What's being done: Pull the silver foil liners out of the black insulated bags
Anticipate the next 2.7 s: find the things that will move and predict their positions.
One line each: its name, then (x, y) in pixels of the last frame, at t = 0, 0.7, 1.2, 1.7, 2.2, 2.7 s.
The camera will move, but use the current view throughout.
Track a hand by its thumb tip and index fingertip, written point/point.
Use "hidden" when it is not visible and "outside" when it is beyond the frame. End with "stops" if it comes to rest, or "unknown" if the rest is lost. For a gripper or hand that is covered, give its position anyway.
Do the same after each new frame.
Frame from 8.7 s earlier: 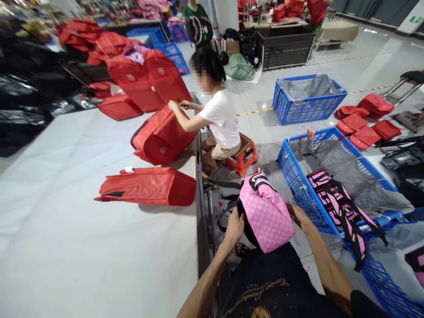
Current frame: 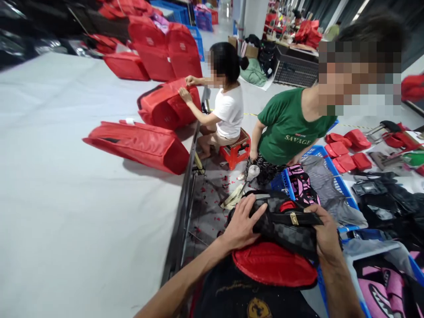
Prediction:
black shark-print backpack with red lining: (282, 234) (260, 196) (249, 177) (248, 179) (241, 176) (237, 187)
left hand: (259, 235)/(266, 207) (240, 193)/(251, 172) (242, 161)/(242, 164) (239, 157)/(237, 165) (228, 157)/(225, 161) (214, 173)/(216, 178)
right hand: (302, 214)/(306, 217) (279, 191)/(283, 170) (257, 158)/(256, 163) (263, 169)/(262, 162) (262, 159)/(262, 165) (245, 159)/(255, 167)

